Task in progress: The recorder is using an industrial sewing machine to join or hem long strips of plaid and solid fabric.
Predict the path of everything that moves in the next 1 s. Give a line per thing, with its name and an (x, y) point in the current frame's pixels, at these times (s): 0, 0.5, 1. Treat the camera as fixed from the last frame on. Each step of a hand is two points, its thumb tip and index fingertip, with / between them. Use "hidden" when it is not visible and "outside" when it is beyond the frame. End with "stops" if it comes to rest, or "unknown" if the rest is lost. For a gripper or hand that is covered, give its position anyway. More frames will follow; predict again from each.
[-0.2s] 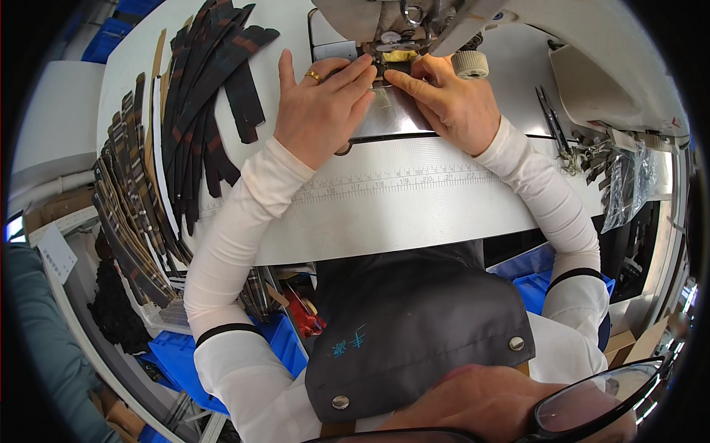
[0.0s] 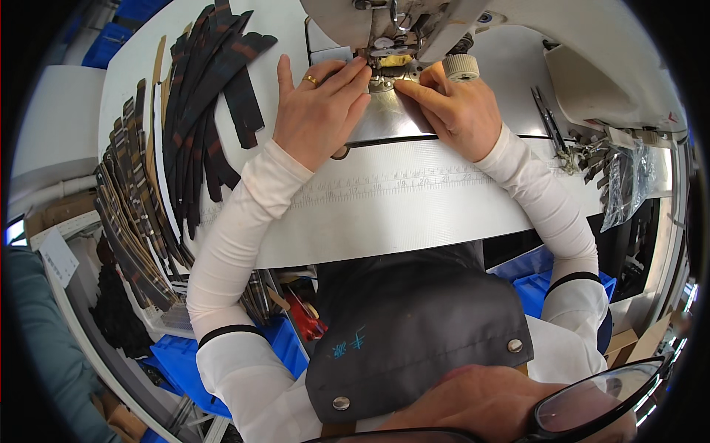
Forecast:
dark fabric strip: (408, 73) (428, 65) hidden
left hand: (363, 97)/(365, 70) (363, 97)/(366, 67) (350, 88)/(356, 58)
right hand: (418, 101)/(403, 85) (430, 87)/(423, 75) (451, 98)/(442, 87)

